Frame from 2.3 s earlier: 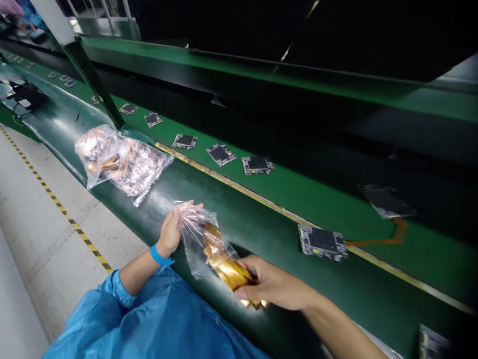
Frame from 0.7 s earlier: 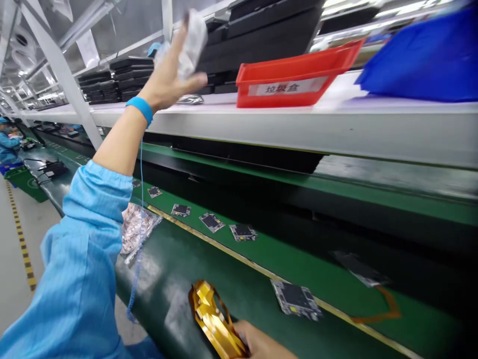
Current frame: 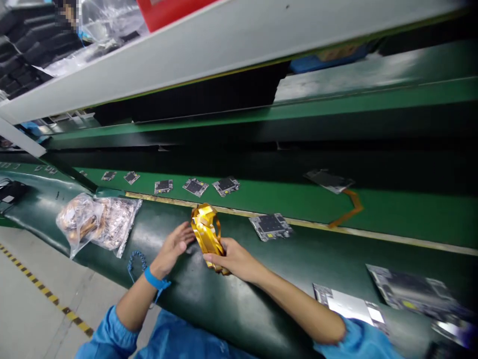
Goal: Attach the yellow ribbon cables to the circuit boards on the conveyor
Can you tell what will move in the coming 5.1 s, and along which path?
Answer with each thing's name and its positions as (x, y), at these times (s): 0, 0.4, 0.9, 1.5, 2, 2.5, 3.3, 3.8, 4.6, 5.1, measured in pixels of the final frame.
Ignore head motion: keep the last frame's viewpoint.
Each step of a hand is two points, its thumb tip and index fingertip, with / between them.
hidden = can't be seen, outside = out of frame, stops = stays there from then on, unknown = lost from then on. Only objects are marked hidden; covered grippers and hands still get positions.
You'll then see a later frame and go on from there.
bundle of yellow ribbon cables: (208, 235) (198, 240) (217, 246) (220, 250) stops
circuit board: (226, 185) (226, 185) (226, 185) (246, 194) (240, 190) (303, 213) outside hidden hidden hidden
circuit board: (196, 186) (196, 186) (196, 186) (196, 186) (196, 186) (235, 200) outside (477, 290) stops
circuit board: (164, 186) (164, 186) (164, 186) (164, 186) (164, 186) (164, 186) (186, 191) (200, 192) (200, 188) (195, 186)
thin gray stick tool: hidden hidden hidden hidden hidden hidden hidden hidden (237, 258) (249, 243)
left hand: (185, 242)/(194, 225) (207, 235)/(200, 242) (212, 248)/(222, 237) (237, 295)/(243, 249) (195, 221)/(193, 209) (183, 209)/(182, 202) (183, 186)/(182, 179) (195, 200)/(199, 184) (195, 195)/(202, 184) (200, 203)/(201, 193)
right hand: (200, 258)/(208, 257) (193, 267)/(200, 261) (263, 232)/(257, 222) (259, 200)/(240, 187) (236, 198)/(236, 183) unknown

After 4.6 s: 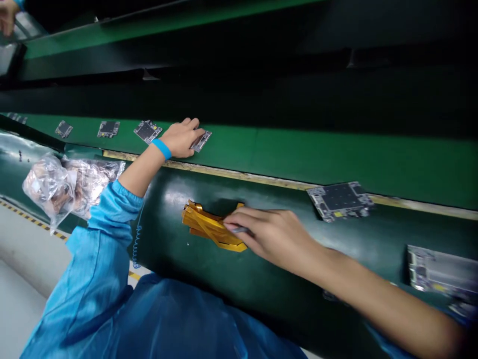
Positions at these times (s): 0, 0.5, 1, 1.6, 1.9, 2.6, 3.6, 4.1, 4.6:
bundle of yellow ribbon cables: (215, 228) (215, 228) (228, 229) (253, 248) (253, 251) (256, 256) stops
circuit board: (199, 141) (191, 142) (214, 147) (214, 147) (214, 147) (214, 147) (214, 147) (261, 138) (284, 139)
thin gray stick tool: (239, 229) (256, 213) (252, 274) (261, 221) (240, 211) (243, 214) (293, 201) (307, 142) (289, 145)
yellow ribbon cable: hidden hidden hidden hidden hidden hidden (292, 225) (307, 168) (299, 170)
left hand: (191, 150)/(202, 133) (198, 163)/(201, 148) (215, 236)/(207, 220) (246, 281)/(244, 248) (221, 266)/(224, 260) (229, 215)/(229, 207) (261, 197)/(259, 204) (253, 150)/(252, 150) (254, 154)/(254, 155)
right hand: (236, 223)/(225, 225) (239, 208)/(240, 210) (244, 269)/(235, 265) (251, 221)/(240, 213) (246, 211)/(234, 207) (250, 217)/(242, 213) (268, 200)/(268, 206) (282, 149)/(282, 151) (270, 146)/(272, 153)

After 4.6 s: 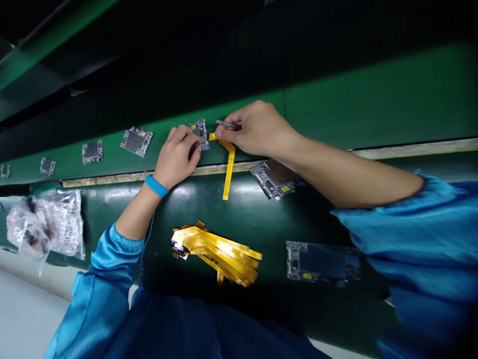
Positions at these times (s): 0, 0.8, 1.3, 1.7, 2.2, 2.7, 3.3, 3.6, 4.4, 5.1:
circuit board: (194, 136) (202, 134) (203, 136) (204, 142) (291, 135) stops
circuit board: (137, 142) (137, 142) (137, 142) (137, 142) (176, 139) (175, 142) (169, 143) (175, 137) (189, 137) (195, 136)
thin gray stick tool: (228, 125) (237, 120) (243, 126) (253, 128) (205, 219) (202, 218) (222, 169) (229, 136) (229, 126) (239, 123)
yellow ribbon cable: (232, 155) (247, 152) (263, 157) (275, 157) (287, 145) stops
yellow ribbon cable: hidden hidden hidden hidden hidden hidden (188, 201) (216, 165) (224, 154) (238, 152)
left hand: (197, 146)/(199, 145) (222, 165)/(219, 139) (230, 163)/(230, 135) (224, 154)/(231, 132) (168, 155)/(177, 132) (173, 146)/(178, 135) (202, 172)/(196, 181) (194, 144)/(192, 147) (194, 142)/(199, 144) (213, 165)/(214, 142)
right hand: (211, 132)/(216, 137) (228, 129)/(228, 134) (239, 128)/(235, 131) (250, 129)/(249, 129) (199, 222)/(196, 223) (186, 222)/(197, 228) (196, 176)/(216, 182) (210, 144)/(225, 152) (215, 135)/(219, 140) (226, 134)/(230, 139)

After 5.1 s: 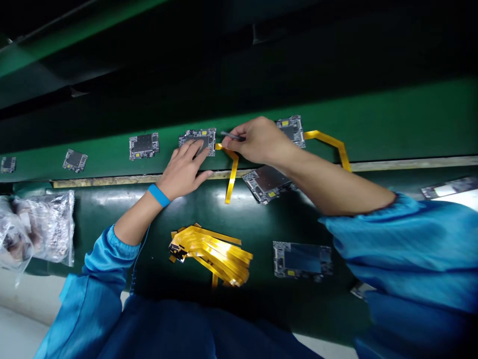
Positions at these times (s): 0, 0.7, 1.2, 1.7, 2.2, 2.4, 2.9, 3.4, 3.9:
circuit board: (198, 143) (208, 141) (207, 146) (202, 155) stops
circuit board: (144, 147) (144, 147) (144, 147) (156, 151) (140, 163) (139, 167) (135, 159) (137, 159) (147, 159)
thin gray stick tool: (232, 136) (237, 137) (247, 140) (215, 184) (186, 233) (188, 231) (192, 214) (198, 161) (196, 140)
yellow ribbon cable: (235, 160) (249, 162) (258, 170) (243, 171) stops
yellow ribbon cable: hidden hidden hidden hidden hidden hidden (194, 226) (195, 181) (197, 161)
left hand: (208, 172)/(209, 151) (226, 171)/(225, 146) (225, 165)/(231, 146) (169, 156)/(167, 132) (138, 150)/(134, 148) (144, 172)/(154, 151) (155, 164)/(151, 145) (162, 164)/(171, 153) (169, 162)/(176, 154)
right hand: (221, 144)/(224, 149) (232, 136)/(230, 142) (244, 142)/(243, 143) (207, 193)/(205, 188) (183, 234)/(183, 235) (186, 234)/(190, 237) (177, 219)/(183, 225) (176, 168)/(187, 170) (181, 151)/(187, 151)

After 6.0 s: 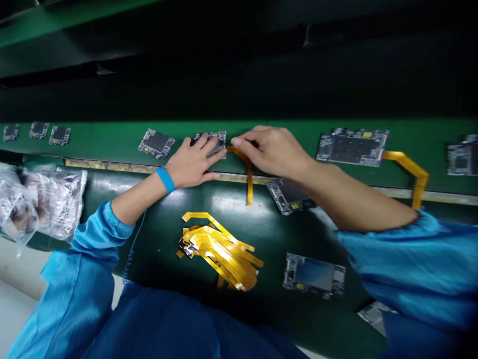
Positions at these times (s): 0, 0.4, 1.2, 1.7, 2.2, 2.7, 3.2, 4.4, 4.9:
circuit board: (211, 145) (216, 145) (216, 154) stops
circuit board: (156, 144) (156, 144) (170, 148) (142, 146) (149, 148) (154, 144) (163, 146) (176, 147) (183, 147)
thin gray stick tool: (238, 145) (243, 145) (229, 179) (191, 218) (211, 168) (192, 146) (185, 195) (203, 141) (210, 141)
yellow ribbon cable: (249, 165) (258, 172) (262, 169) stops
yellow ribbon cable: hidden hidden hidden hidden (220, 190) (198, 168) (198, 209) (214, 161) (221, 162)
yellow ribbon cable: hidden hidden hidden hidden hidden hidden (184, 182) (201, 176) (201, 176)
left hand: (218, 175)/(225, 151) (226, 175)/(232, 152) (174, 156)/(183, 131) (136, 129)/(125, 132) (145, 158)/(150, 139) (165, 146)/(164, 144) (173, 146)/(173, 142) (184, 166)/(186, 150) (197, 175)/(198, 151)
right hand: (230, 144)/(237, 154) (235, 147)/(238, 148) (219, 190)/(217, 183) (199, 213)/(194, 218) (197, 175)/(199, 175) (174, 156)/(191, 159) (171, 201)/(177, 205) (192, 147)/(196, 149) (198, 146)/(201, 150)

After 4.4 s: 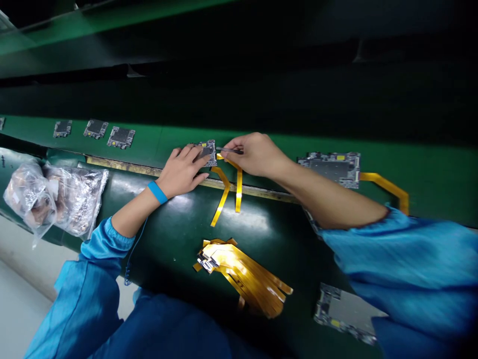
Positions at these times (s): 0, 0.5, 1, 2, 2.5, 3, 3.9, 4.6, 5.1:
circuit board: (202, 154) (208, 154) (215, 155) (304, 153) stops
circuit board: (121, 138) (121, 138) (121, 138) (143, 143) (150, 141) (174, 159) (198, 152) (215, 151) (222, 153)
thin gray stick tool: (229, 150) (236, 150) (241, 155) (268, 174) hidden hidden (237, 146) (236, 146) (242, 149)
yellow ribbon cable: (240, 172) (249, 173) (257, 179) (369, 140) stops
yellow ribbon cable: (226, 185) (226, 185) (226, 185) (262, 201) hidden hidden (236, 171) (244, 171) (255, 172)
left hand: (206, 174)/(209, 157) (219, 184)/(222, 159) (230, 185)/(230, 160) (138, 155)/(151, 132) (160, 150)/(157, 129) (166, 159)/(190, 144) (206, 154)/(204, 151) (204, 176)/(210, 161) (211, 179)/(218, 162)
right hand: (216, 154)/(219, 157) (223, 154)/(224, 158) (235, 155)/(234, 155) (255, 185)/(257, 184) unknown

